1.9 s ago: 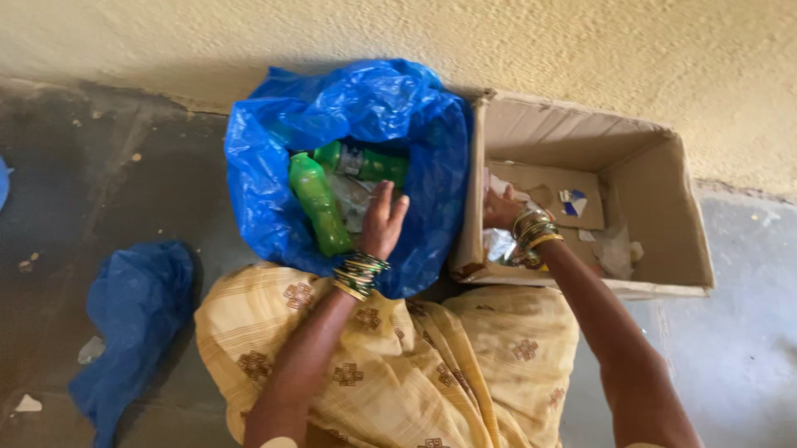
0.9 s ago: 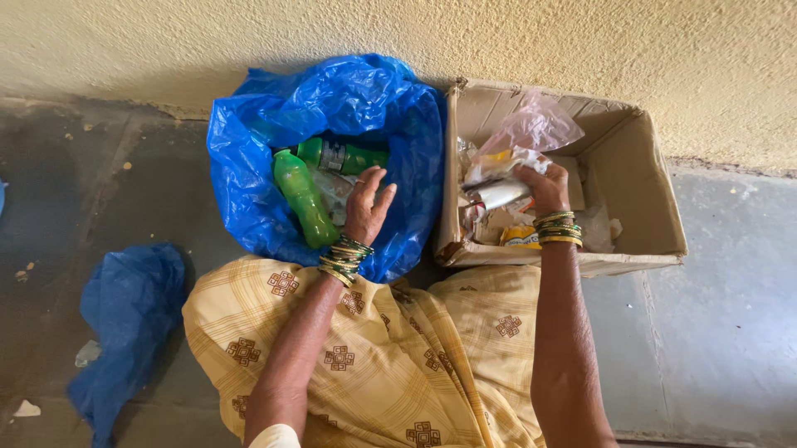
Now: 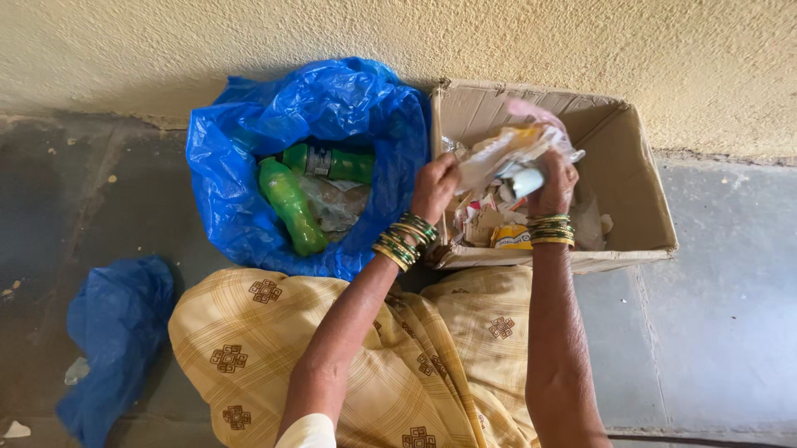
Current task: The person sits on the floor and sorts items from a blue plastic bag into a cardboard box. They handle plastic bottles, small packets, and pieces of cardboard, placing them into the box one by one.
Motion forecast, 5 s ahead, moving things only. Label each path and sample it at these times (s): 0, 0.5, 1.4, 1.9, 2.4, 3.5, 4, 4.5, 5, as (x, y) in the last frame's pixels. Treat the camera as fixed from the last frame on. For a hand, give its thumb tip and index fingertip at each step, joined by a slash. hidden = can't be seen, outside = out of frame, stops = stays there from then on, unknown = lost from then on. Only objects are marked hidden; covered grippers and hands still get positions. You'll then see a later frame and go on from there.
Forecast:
pink translucent plastic bag: (536, 116) (558, 105) (536, 126) (549, 138) (558, 128) (478, 199) (482, 190) (494, 203) (494, 203)
clear crumpled plastic piece: (479, 162) (415, 149) (332, 200) (332, 200) (332, 200) hidden hidden hidden hidden
white and yellow packet: (521, 137) (541, 131) (500, 150) (482, 130) (397, 130) (346, 190) stops
silvery white plastic wrapper: (523, 182) (537, 171) (510, 194) (509, 188) (526, 179) (499, 217) (509, 191) (504, 177) (321, 159)
small brown cardboard strip: hidden hidden hidden (526, 137) (532, 134) (489, 165) (515, 143) (504, 140) (513, 138)
left hand: (452, 167)/(457, 173) (387, 162)/(392, 162) (490, 159)/(479, 146) (460, 132)/(457, 140) (371, 136)/(376, 134) (483, 126)/(477, 128) (487, 177)/(469, 164) (485, 156)/(475, 164) (315, 165)/(311, 157)
right hand: (550, 155)/(544, 151) (568, 155)/(563, 150) (540, 163)/(543, 156) (539, 162)/(543, 163) (554, 162)/(555, 150) (526, 172)/(509, 171) (544, 160)/(534, 151) (543, 153)/(535, 148) (543, 153)/(535, 143)

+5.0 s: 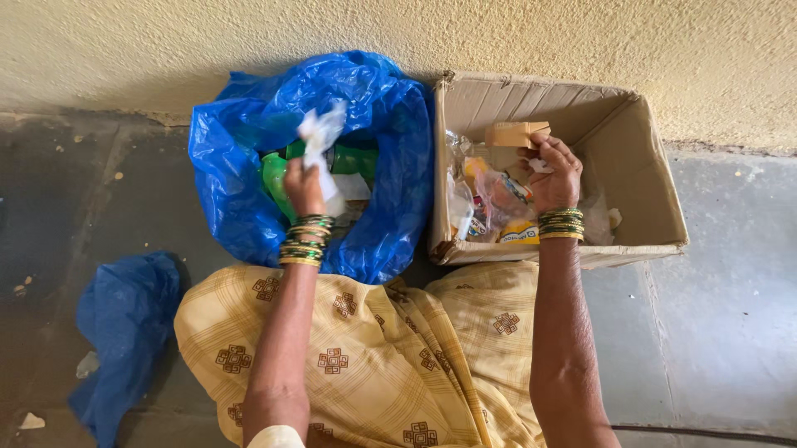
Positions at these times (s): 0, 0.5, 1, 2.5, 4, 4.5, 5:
pink translucent plastic bag: (496, 193) (496, 193) (496, 193) hidden (486, 169) (494, 141) (487, 138)
silvery white plastic wrapper: (323, 156) (312, 202) (312, 202) (312, 202) hidden hidden hidden
small brown cardboard strip: (517, 133) (504, 154) (376, 142) (316, 171) hidden hidden hidden
clear shiny plastic pouch: hidden hidden hidden (497, 178) (309, 188) stops
left hand: (317, 161)/(313, 154) (499, 164)/(480, 133) (373, 154)/(376, 157) (400, 184)/(396, 172) (362, 189)/(339, 168) (447, 184)/(437, 166) (477, 162)/(471, 136)
right hand: (548, 148)/(540, 138) (510, 164)/(509, 145) (589, 143)/(533, 131) (529, 148)/(535, 137) (493, 194)/(502, 188) (511, 146)/(518, 130) (508, 149)/(512, 138)

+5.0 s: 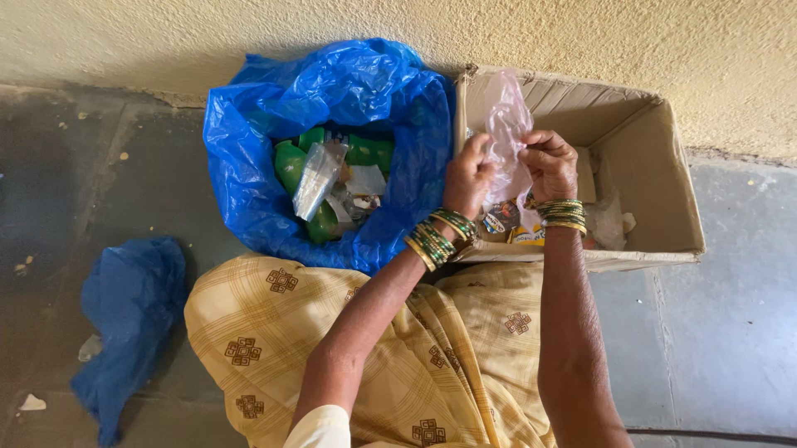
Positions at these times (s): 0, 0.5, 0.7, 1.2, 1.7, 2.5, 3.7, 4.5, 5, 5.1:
pink translucent plastic bag: (504, 137) (385, 181) (365, 188) stops
white and pink Activ packet: hidden hidden hidden hidden (496, 197) (526, 173) (517, 169) (539, 175) (524, 162) (524, 162)
crumpled white wrapper scrap: hidden hidden hidden hidden hidden (534, 146) (537, 124) (565, 129) (554, 117) (551, 118)
left hand: (493, 162)/(488, 134) (368, 191)/(347, 161) (412, 223)/(392, 195) (419, 231)/(397, 206) (413, 224)/(396, 201) (525, 162)/(506, 139) (411, 168)/(389, 139) (502, 183)/(503, 173) (537, 189)/(513, 155) (525, 179)/(509, 165)
right hand: (525, 149)/(530, 138) (503, 176)/(504, 165) (486, 205)/(489, 176) (466, 212)/(464, 194) (512, 165)/(515, 160) (555, 149)/(558, 144) (558, 144)/(555, 138) (590, 141)/(583, 135) (563, 144)/(566, 134) (560, 145)/(562, 134)

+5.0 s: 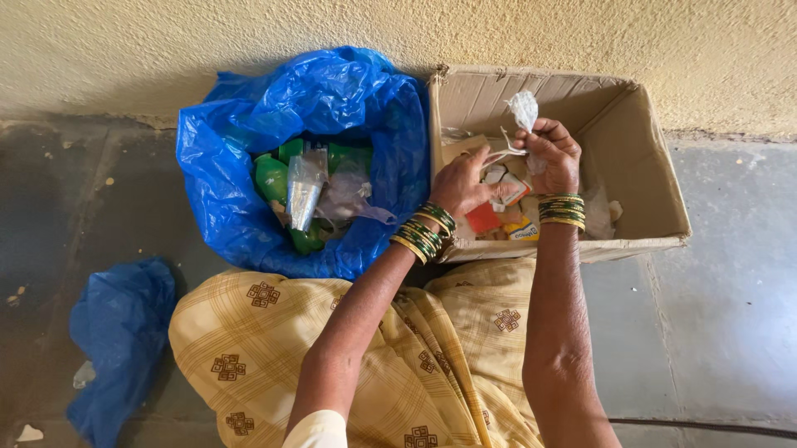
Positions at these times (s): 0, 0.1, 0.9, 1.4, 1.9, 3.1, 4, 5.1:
white and pink Activ packet: (501, 157) (502, 157) (480, 142) (350, 177) (331, 201) stops
square brown cardboard piece: (463, 149) (463, 149) (463, 149) (463, 149) (463, 149) (463, 149) (463, 149) (377, 127)
crumpled white wrapper scrap: (523, 109) (520, 111) (520, 113) (521, 114) (503, 125) (479, 119) hidden hidden
left hand: (510, 182)/(486, 151) (500, 174)/(484, 160) (455, 143)/(461, 147) (338, 152)/(303, 136) (498, 157)/(496, 157) (353, 191)/(345, 182) (406, 240)/(387, 231) (410, 236)/(391, 229)
right hand: (535, 136)/(536, 126) (531, 137)/(533, 126) (514, 147)/(510, 144) (533, 139)/(532, 119) (523, 144)/(518, 130) (496, 137)/(493, 124) (454, 186)/(453, 163) (383, 128)/(378, 122)

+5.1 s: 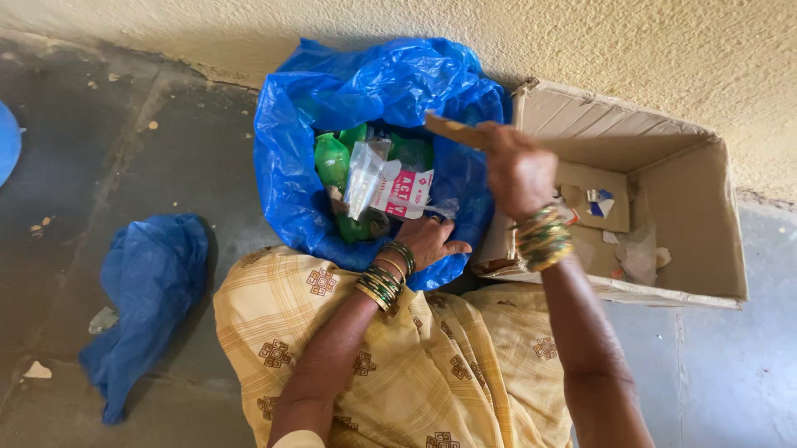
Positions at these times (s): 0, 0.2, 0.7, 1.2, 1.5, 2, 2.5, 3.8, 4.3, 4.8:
square brown cardboard piece: (456, 129) (408, 183) stops
crinkled silver foil packet: hidden hidden (524, 190) (521, 206) (519, 215) (560, 193) (568, 186) (431, 172) stops
small yellow wrapper scrap: hidden hidden (537, 170) (542, 168) (546, 166) (553, 163) (564, 150) (575, 170) (559, 176) (397, 149)
white card piece: hidden hidden hidden hidden hidden (579, 145) (595, 149) (609, 161) (585, 162) (588, 155)
left hand: (469, 248)/(444, 235) (470, 248)/(448, 231) (471, 250)/(448, 232) (471, 251)/(447, 234) (470, 250)/(448, 231) (465, 237)/(444, 224) (565, 206)/(542, 186) (506, 191)/(492, 172) (566, 179)/(558, 184) (429, 160)/(409, 147)
right hand: (483, 138)/(478, 131) (496, 142)/(499, 133) (521, 202)/(547, 174) (505, 206)/(520, 184) (509, 202)/(516, 195) (574, 177)/(569, 171) (575, 180)/(578, 168) (611, 180)/(585, 167) (594, 180)/(572, 176) (587, 174)/(588, 171)

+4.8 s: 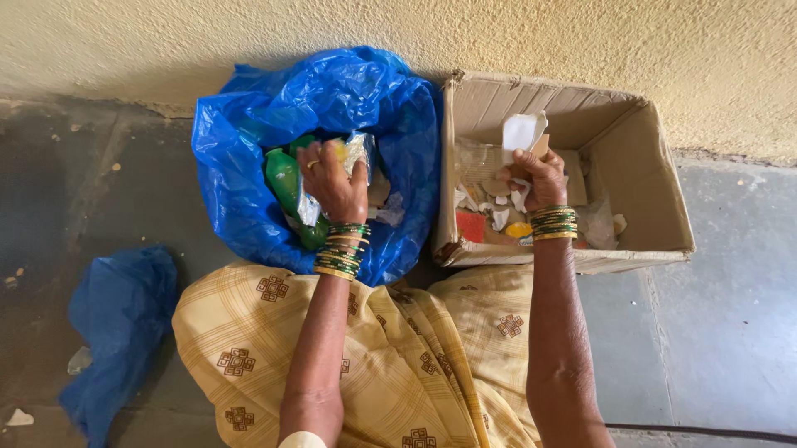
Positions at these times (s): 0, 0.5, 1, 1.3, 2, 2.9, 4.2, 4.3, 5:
small yellow wrapper scrap: (337, 151) (289, 169) stops
white card piece: (521, 133) (500, 140) (334, 143) (328, 162) stops
tan cardboard scrap: (540, 146) (517, 156) (535, 141) (535, 137) (537, 134) hidden hidden hidden (365, 204)
small white paper scrap: hidden hidden (511, 184) (502, 175) (428, 160) (333, 206) stops
red packet piece: (471, 227) (471, 227) (471, 227) (471, 227) (471, 227) (471, 227) (503, 181) (512, 178) (512, 173)
left hand: (366, 156)/(344, 145) (489, 144)/(483, 153) (339, 146)/(317, 144) (474, 171)/(460, 161) (435, 163)/(435, 163) (394, 211)/(373, 189) (397, 212)/(380, 195) (396, 212)/(380, 195) (514, 177)/(495, 170)
right hand: (519, 150)/(521, 148) (498, 166)/(500, 166) (527, 152)/(524, 139) (532, 145)/(526, 134) (541, 142)/(539, 133) (477, 154)/(485, 150) (504, 166)/(499, 159) (513, 158)/(509, 151) (533, 144)/(534, 135)

